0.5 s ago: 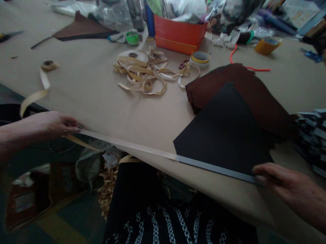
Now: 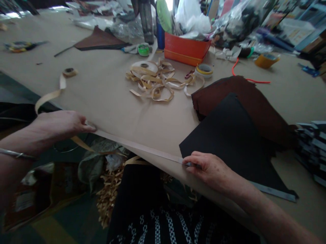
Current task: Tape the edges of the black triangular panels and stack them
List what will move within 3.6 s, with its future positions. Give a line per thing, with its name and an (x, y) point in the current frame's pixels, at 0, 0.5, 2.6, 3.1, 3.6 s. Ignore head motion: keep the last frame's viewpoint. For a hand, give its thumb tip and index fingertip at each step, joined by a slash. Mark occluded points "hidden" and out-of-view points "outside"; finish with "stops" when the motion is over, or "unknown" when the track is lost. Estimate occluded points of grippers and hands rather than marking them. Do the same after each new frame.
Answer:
black triangular panel: (232, 142) (232, 142) hidden (250, 192) (275, 222)
strip of double-sided tape: (138, 147) (124, 142) (130, 164) (208, 176) (230, 185)
small yellow-handled blade: hidden (204, 166) hidden (309, 243) outside
right hand: (190, 168)/(183, 167) (201, 161)/(201, 167) unknown

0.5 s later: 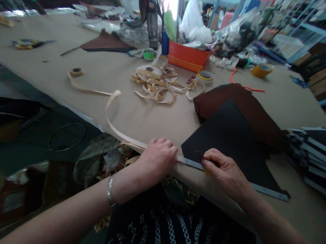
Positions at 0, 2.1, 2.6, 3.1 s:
black triangular panel: (230, 144) hidden (247, 190) (269, 216)
strip of double-sided tape: (130, 140) (134, 161) (209, 174) (229, 183)
small yellow-handled blade: (205, 165) hidden (300, 238) outside
left hand: (173, 156)/(172, 156) (200, 173)/(188, 171) (210, 174)/(197, 178) (230, 183)/(216, 184)

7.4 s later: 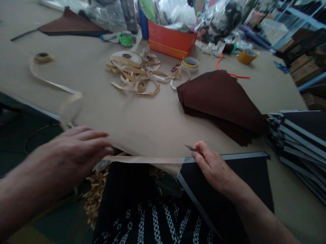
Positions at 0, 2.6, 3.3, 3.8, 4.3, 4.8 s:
black triangular panel: (237, 190) outside outside stops
black triangular panel with brown back: (222, 98) (222, 98) (217, 93) (307, 45) (243, 97) (207, 126)
strip of double-sided tape: (140, 160) (167, 134) (169, 135) (170, 135) (161, 124) (183, 151)
small yellow-handled blade: (192, 149) outside hidden hidden hidden hidden
right hand: (192, 155)/(193, 157) outside (249, 119)/(244, 120) outside unknown

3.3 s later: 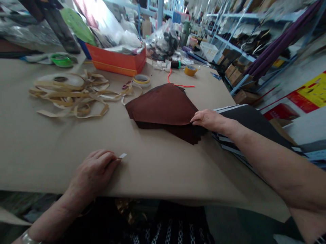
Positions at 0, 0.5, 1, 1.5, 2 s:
black triangular panel with brown back: (163, 106) (195, 71) (173, 110) (156, 139) (158, 141)
strip of double-sided tape: (122, 157) (121, 157) (97, 152) (129, 173) (136, 173)
left hand: (118, 160)/(115, 163) (118, 160)/(115, 166) (97, 158)/(98, 165) (124, 175)/(125, 182) (132, 173)/(133, 178)
right hand: (193, 123)/(191, 124) (219, 67)/(219, 70) unknown

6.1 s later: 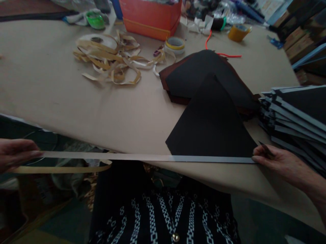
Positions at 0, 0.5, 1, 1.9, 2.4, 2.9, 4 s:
black triangular panel with brown back: (212, 125) (212, 128) (212, 128) (212, 128) (212, 128) (212, 128) (219, 170)
strip of double-sided tape: (104, 156) (111, 157) (121, 159) (97, 157) (104, 170) (163, 159) (180, 156)
small yellow-handled blade: (265, 149) (200, 154) (190, 157) (180, 168) (217, 158) (258, 146) (261, 208)
right hand: (251, 156)/(255, 157) (193, 154)/(190, 165) (185, 152)/(179, 157) (178, 165)/(171, 155) (176, 168)/(167, 158) (255, 135)/(250, 135) (253, 220)/(240, 216)

